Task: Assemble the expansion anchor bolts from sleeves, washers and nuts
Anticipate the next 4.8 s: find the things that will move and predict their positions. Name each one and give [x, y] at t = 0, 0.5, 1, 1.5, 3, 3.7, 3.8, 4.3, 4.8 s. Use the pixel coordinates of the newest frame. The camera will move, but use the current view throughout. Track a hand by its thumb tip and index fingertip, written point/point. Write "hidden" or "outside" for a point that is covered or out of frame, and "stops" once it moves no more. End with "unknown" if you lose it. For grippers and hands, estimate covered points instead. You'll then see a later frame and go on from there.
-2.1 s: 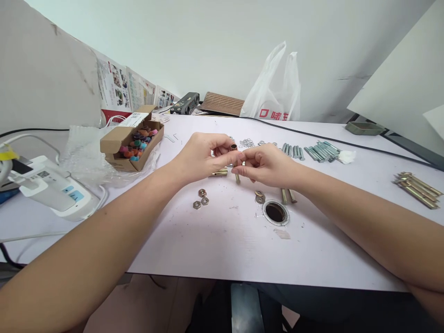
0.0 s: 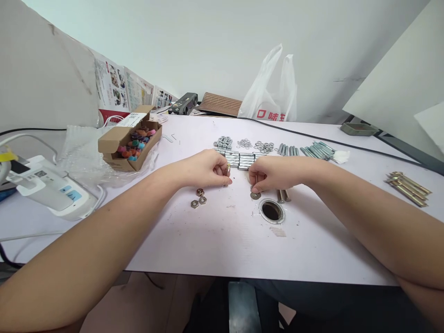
brass expansion sleeve: [228, 171] [227, 171] [227, 170] [225, 173] [218, 168] [225, 171] stops
brass flat washer: [255, 190] [255, 189] [243, 168] [225, 168] [216, 165] [225, 168] stops
brass hex nut: hidden hidden hidden hidden [205, 211] [226, 162] [226, 163] [229, 164] [226, 168]
left hand: [231, 184]/[228, 182] [231, 184]/[227, 182] [231, 184]/[226, 182] [231, 183]/[228, 181] [221, 181]/[217, 180] [228, 182]/[220, 181] stops
right hand: [256, 192]/[260, 190] [263, 189]/[250, 186] [246, 172]/[250, 175] [230, 164]/[241, 173] [205, 216]/[207, 205] [232, 165]/[226, 167] [230, 164]/[224, 166] [225, 177]/[227, 165] [241, 148]/[252, 174]

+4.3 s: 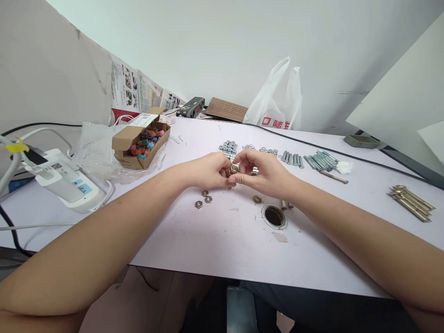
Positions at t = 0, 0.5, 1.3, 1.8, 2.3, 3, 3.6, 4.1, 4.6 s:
brass hex nut: [235, 167] [233, 170] [233, 172] [245, 167] hidden hidden hidden hidden hidden
brass anchor bolt: [334, 178] [334, 178] [334, 178] [334, 178] [334, 178] [332, 175] [248, 173] [232, 182] [234, 181]
brass expansion sleeve: hidden hidden hidden hidden hidden hidden [213, 165] [231, 153] [239, 160]
left hand: [236, 185]/[225, 183] [235, 186]/[227, 185] [235, 189]/[228, 187] [242, 182]/[235, 185] [228, 162]/[225, 164] [220, 154]/[218, 158] [219, 175]/[224, 175] [235, 160]/[232, 162] [245, 153]/[243, 157]
right hand: [231, 180]/[233, 168] [249, 152]/[258, 178] [249, 154]/[256, 187] [236, 174]/[240, 177] [368, 164]/[379, 170] [328, 176]/[336, 178] [253, 184]/[261, 195] [237, 188]/[240, 196] [238, 182]/[242, 190]

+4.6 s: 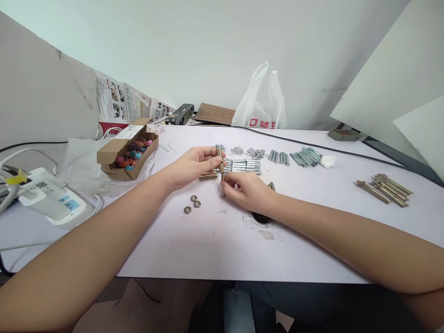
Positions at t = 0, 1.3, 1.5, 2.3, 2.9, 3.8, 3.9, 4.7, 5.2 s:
brass expansion sleeve: [221, 165] [218, 180] [219, 181] [218, 182] [220, 182] [220, 182] [219, 180] [220, 181] hidden
brass hex nut: [197, 203] [205, 198] [221, 177] [216, 177] [273, 240] [273, 240] [273, 240] [228, 174] [214, 180]
left hand: [225, 158]/[226, 161] [218, 194]/[218, 190] [221, 193]/[218, 191] [219, 192]/[215, 191] [221, 194]/[218, 192] [222, 193]/[221, 190] [223, 193]/[221, 190] [220, 195]/[221, 192] [218, 194]/[215, 193]
right hand: [224, 185]/[229, 192] [208, 200]/[208, 197] [226, 178]/[223, 177] [218, 181]/[216, 178] [223, 176]/[222, 173] [284, 209]/[267, 205] [284, 218]/[269, 209] [235, 180]/[228, 177] [224, 182]/[214, 184]

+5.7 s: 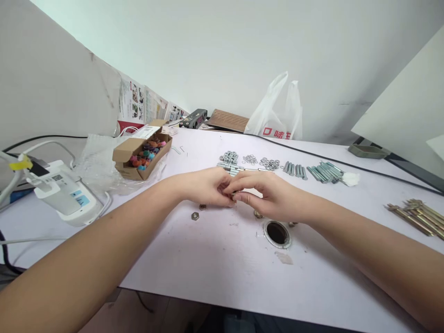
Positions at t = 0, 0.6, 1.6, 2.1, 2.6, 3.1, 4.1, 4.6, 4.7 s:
brass hex nut: [230, 194] [234, 189] [233, 187] [233, 190] [236, 188] [236, 188] [236, 191] [196, 213] [196, 213]
right hand: [241, 194]/[225, 197] [242, 194]/[228, 195] [232, 195]/[233, 192] [241, 197]/[228, 199] [238, 196]/[226, 188] [237, 197]/[227, 189] [234, 202]/[236, 180] [222, 228]/[225, 212] [185, 260]/[203, 234]

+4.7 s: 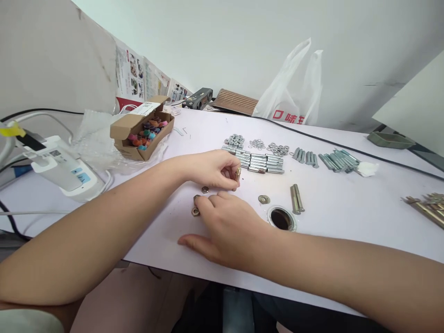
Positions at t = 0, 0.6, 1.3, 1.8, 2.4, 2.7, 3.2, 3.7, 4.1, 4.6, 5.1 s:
brass hex nut: [196, 198] [238, 175] [234, 175] [234, 172] [237, 175] [235, 174] [240, 172] stops
left hand: [237, 187]/[238, 185] [234, 189]/[232, 189] [235, 191]/[233, 189] [234, 191]/[234, 188] [234, 192]/[237, 189] [234, 191]/[236, 189] [235, 185]/[228, 188] [236, 190]/[236, 191] stops
right hand: [187, 242]/[206, 217] [241, 182]/[231, 177] [244, 177]/[230, 182] [242, 174]/[233, 179] [241, 177]/[239, 183] [241, 175]/[239, 184] [236, 180]/[244, 179] [254, 187]/[274, 194] [265, 169]/[276, 196] [265, 163]/[254, 188] [242, 189]/[243, 175]

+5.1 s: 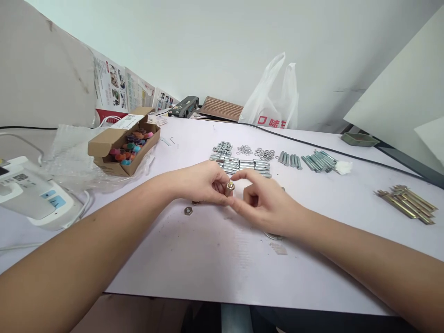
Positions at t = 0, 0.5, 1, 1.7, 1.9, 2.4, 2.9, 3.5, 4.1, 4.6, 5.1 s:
brass expansion sleeve: [229, 191] [325, 179] hidden hidden hidden hidden hidden hidden hidden hidden hidden
brass hex nut: [230, 186] [331, 162] hidden hidden hidden hidden hidden hidden hidden hidden hidden
brass anchor bolt: [288, 204] [288, 204] [288, 204] [287, 198] [293, 190] [230, 155] [207, 151] [238, 180] [238, 182] [238, 183] hidden
brass expansion sleeve: hidden hidden hidden hidden hidden [210, 170] [212, 171] [259, 153] [247, 159] [243, 174] [241, 178]
left hand: [227, 204]/[226, 203] [237, 194]/[228, 196] [231, 177]/[216, 186] [227, 169]/[204, 181] [228, 168]/[208, 182] [225, 149]/[220, 157] [214, 139]/[207, 148] [244, 181]/[239, 184] [243, 183]/[237, 187] [241, 188]/[236, 189] [243, 191]/[238, 189]
right hand: [231, 200]/[232, 186] [325, 168]/[324, 170] [369, 194]/[371, 193] [278, 197]/[296, 211] [284, 187]/[306, 205] [241, 158]/[252, 167] [212, 183]/[213, 183] [257, 154]/[254, 163] [245, 159]/[242, 164] [250, 172]/[245, 172] [257, 213]/[258, 207]

